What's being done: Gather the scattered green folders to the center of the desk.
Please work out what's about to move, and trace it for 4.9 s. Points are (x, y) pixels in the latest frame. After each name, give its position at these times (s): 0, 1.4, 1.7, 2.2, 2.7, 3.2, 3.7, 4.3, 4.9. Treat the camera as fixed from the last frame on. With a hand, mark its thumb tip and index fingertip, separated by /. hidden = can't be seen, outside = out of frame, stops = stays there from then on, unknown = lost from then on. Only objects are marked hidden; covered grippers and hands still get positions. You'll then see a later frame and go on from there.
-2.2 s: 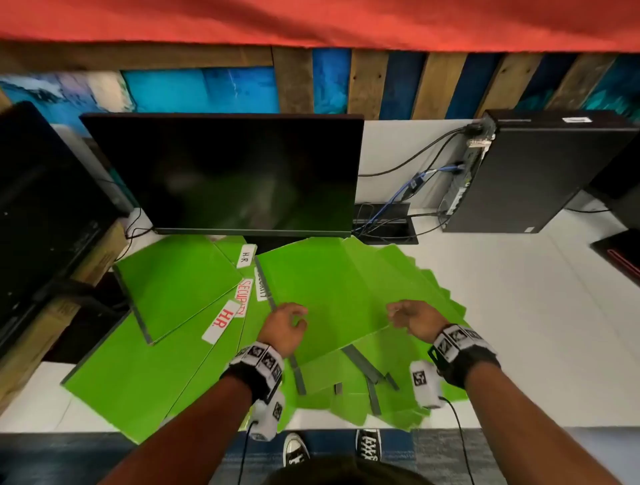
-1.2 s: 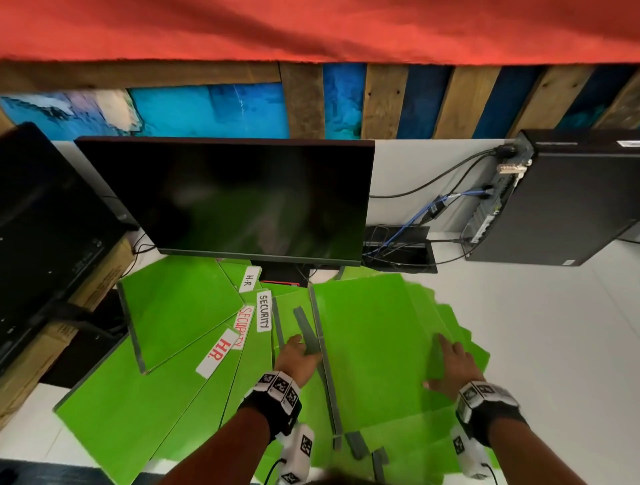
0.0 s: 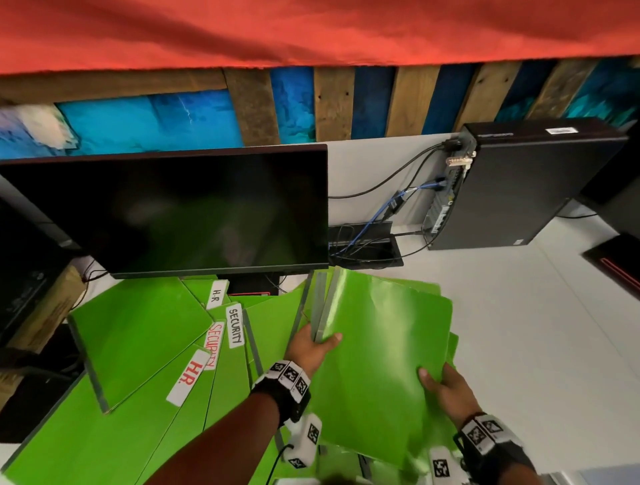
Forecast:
stack of green folders: (380, 365) (257, 385) (256, 386) (234, 396) (234, 392) (255, 383) (286, 401) (233, 411) (225, 405)
plain green folder: hidden (409, 359) (375, 358) (345, 366) (408, 339) (331, 373) (287, 400) (234, 410) (225, 405)
plain green folder: hidden hidden hidden hidden hidden hidden (400, 374) (400, 374) (396, 394)
left hand: (345, 332)/(327, 328) (203, 373)/(199, 376) (202, 371)/(199, 372) (177, 379)/(173, 384) (177, 371)/(175, 376) (234, 354)/(234, 353) (253, 366)/(236, 359) (187, 402)/(178, 407) (182, 398)/(171, 409)
right hand: (418, 372)/(419, 362) (452, 362)/(460, 378) (418, 365)/(434, 360) (375, 355)/(398, 356) (448, 350)/(446, 350) (373, 367)/(386, 340) (336, 376)/(342, 354) (347, 340)/(356, 340) (422, 374)/(448, 372)

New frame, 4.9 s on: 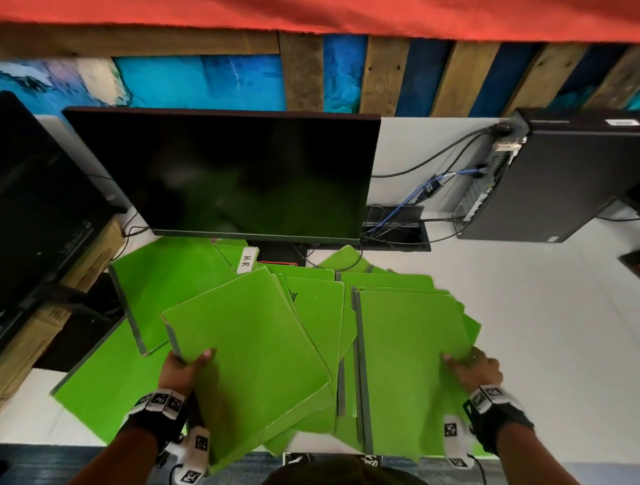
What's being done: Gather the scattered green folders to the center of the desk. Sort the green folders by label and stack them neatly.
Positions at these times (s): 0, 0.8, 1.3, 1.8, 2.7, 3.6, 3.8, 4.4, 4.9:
stack of green folders: (250, 362) (251, 360) (280, 353) (319, 361) (303, 352) (285, 348) (322, 360) (312, 364) (312, 361)
plain green folder: (250, 362) (251, 360) (277, 353) hidden hidden hidden hidden hidden hidden
plain green folder: (415, 370) (436, 331) (367, 349) (319, 360) (304, 351) (284, 349) (269, 312) hidden hidden
green folder with four blacked-out marks: hidden (363, 341) (363, 341) (363, 341) (402, 355) (367, 349) (337, 358) (312, 361) (312, 358)
plain green folder: hidden hidden hidden hidden hidden hidden (424, 331) (402, 337) (406, 350)
left hand: (212, 350)/(200, 360) (210, 348)/(200, 352) (265, 324)/(256, 316) (293, 335)/(272, 312) (268, 337)/(236, 306) (276, 317)/(251, 293) (283, 322)/(254, 295) (279, 347)/(256, 317) (276, 345)/(255, 321)
right hand: (442, 355)/(468, 357) (478, 301)/(488, 290) (408, 322)/(415, 315) (349, 327)/(366, 308) (434, 338)/(451, 347) (413, 331)/(423, 307) (378, 337)/(396, 311) (387, 341)/(393, 335) (441, 331)/(452, 327)

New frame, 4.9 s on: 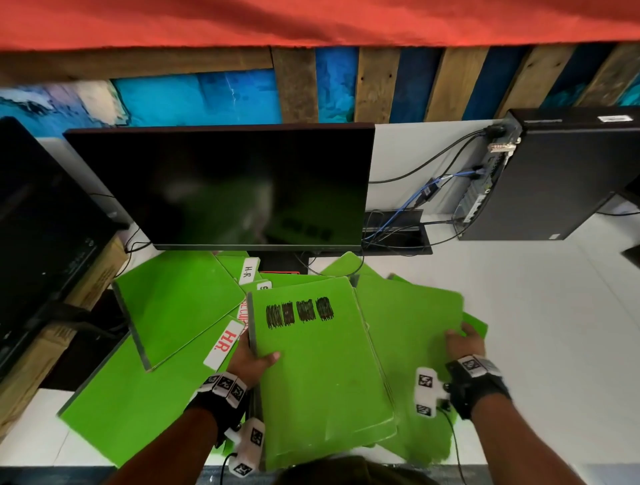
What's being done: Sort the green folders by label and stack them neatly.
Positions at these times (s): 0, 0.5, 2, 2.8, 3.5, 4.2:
stack of green folders: (318, 370) (321, 370) (300, 393) (330, 376) (286, 358) (288, 360)
green folder with four blacked-out marks: (318, 367) (321, 366) (290, 393) hidden hidden hidden
plain green folder: (412, 355) (416, 355) (375, 333) (330, 376) (287, 355) (286, 357)
green folder with boxed scribble: (474, 327) (474, 327) (474, 327) (474, 327) (428, 351) (446, 332)
left hand: (281, 356)/(259, 332) (282, 357)/(259, 331) (268, 330)/(263, 329) (305, 364)/(282, 342) (249, 345)/(240, 331) (250, 348)/(241, 336)
right hand: (447, 335)/(457, 330) (428, 349)/(442, 346) (421, 325)/(426, 329) (367, 333)/(378, 315) (434, 345)/(479, 346) (507, 303)/(509, 303)

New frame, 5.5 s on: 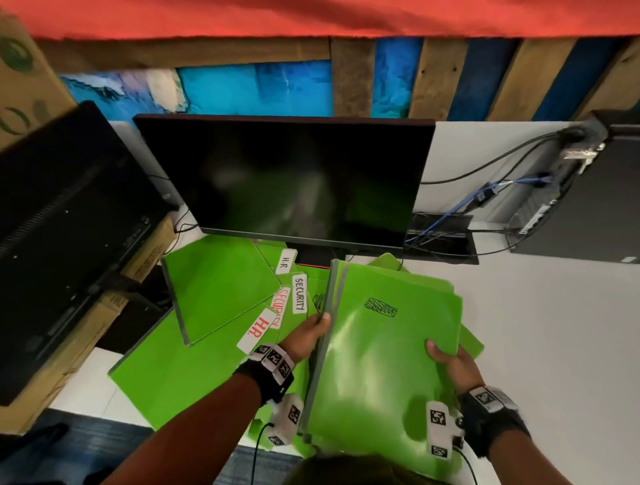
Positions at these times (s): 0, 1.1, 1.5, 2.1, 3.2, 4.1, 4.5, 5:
stack of green folders: (388, 365) (397, 366) (397, 369) (394, 367) (391, 365) (393, 368) (391, 368) (417, 388)
green folder with boxed scribble: (388, 365) (383, 351) (388, 353) (396, 358) hidden hidden hidden hidden
plain green folder: (218, 283) (240, 338) (219, 359) (274, 299) (392, 362) (393, 366) (392, 366) (419, 387)
green SECURITY-labeled folders: (275, 335) (291, 372) (286, 373) hidden (220, 356) (258, 340) (228, 323) (340, 301)
green folder with black HR label: (274, 257) (264, 257) (293, 299) stops
left hand: (336, 312)/(332, 313) (207, 334)/(161, 320) (187, 356)/(161, 330) (223, 283)/(229, 270) (203, 345)/(151, 352) (234, 331)/(213, 330) (192, 324)/(196, 304) (307, 294)/(306, 269)
right hand: (420, 340)/(427, 336) (431, 344)/(443, 349) (431, 345)/(440, 344) (429, 346)/(440, 344) (438, 343)/(442, 356) (439, 343)/(444, 355) (438, 344)/(444, 354) (446, 340)/(445, 358)

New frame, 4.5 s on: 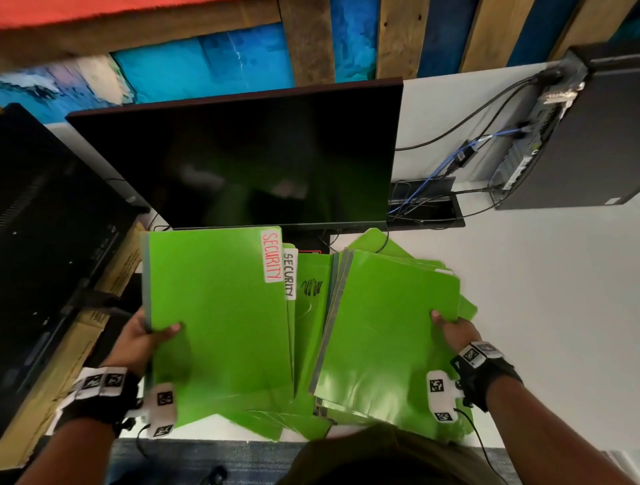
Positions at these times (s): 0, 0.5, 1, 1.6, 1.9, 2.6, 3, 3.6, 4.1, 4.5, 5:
stack of green folders: (388, 342) (416, 358) (385, 335) (381, 333) (381, 334) (381, 335) (381, 335) (381, 337) (383, 338) (388, 342) (408, 371)
plain green folder: (388, 342) (416, 358) hidden hidden hidden hidden hidden hidden hidden hidden hidden
green SECURITY-labeled folders: (218, 322) (329, 284) (383, 335) (382, 334) (383, 334) (382, 339) (382, 339) (382, 339) (381, 337) (385, 340) (413, 355)
green TASK LIST folder: hidden (213, 339) (213, 339) (221, 339) (218, 337) (231, 309) (237, 306) (242, 302) (222, 334) (254, 297) (370, 280)
green folder with black HR label: (281, 289) (281, 289) (281, 289) (281, 289) (281, 289) (293, 303) (296, 301) (300, 304) hidden hidden hidden
left hand: (178, 331)/(178, 310) (291, 285)/(287, 258) (349, 314)/(329, 285) (194, 364)/(159, 379) (190, 359)/(174, 359) (203, 313)/(186, 311) (208, 311)/(185, 306) (204, 311)/(193, 302) (165, 340)/(168, 334) (182, 297)/(187, 289) (291, 265)/(291, 253)

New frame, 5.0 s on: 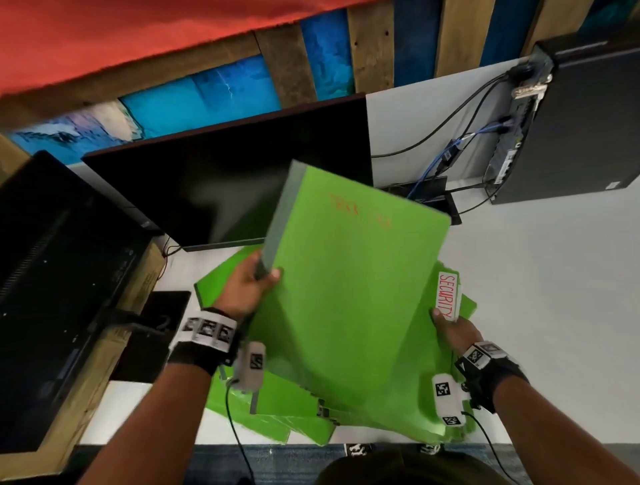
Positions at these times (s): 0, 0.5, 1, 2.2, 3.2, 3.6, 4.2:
stack of green folders: (410, 370) (388, 343) (391, 339) (396, 337) (469, 337) (463, 343) (456, 339)
green SECURITY-labeled folders: (420, 355) (447, 315) (457, 298) (457, 296) (539, 281) (529, 297) (529, 298)
green TASK LIST folder: (345, 280) (374, 332) (390, 336) (394, 329) (465, 325) (459, 328) (457, 332)
plain bright green folder: (225, 285) (225, 285) (225, 285) (239, 304) (206, 316) (179, 322) (229, 292)
left hand: (283, 272)/(282, 262) (326, 309)/(317, 305) (357, 342)/(327, 301) (228, 333)/(198, 344) (175, 345)/(172, 343) (142, 343)/(143, 351) (182, 316)/(182, 324)
right hand: (432, 311)/(441, 318) (442, 305)/(443, 318) (434, 307)/(441, 322) (434, 307)/(445, 323) (517, 297)/(527, 323) (507, 305)/(520, 334) (504, 308)/(514, 335)

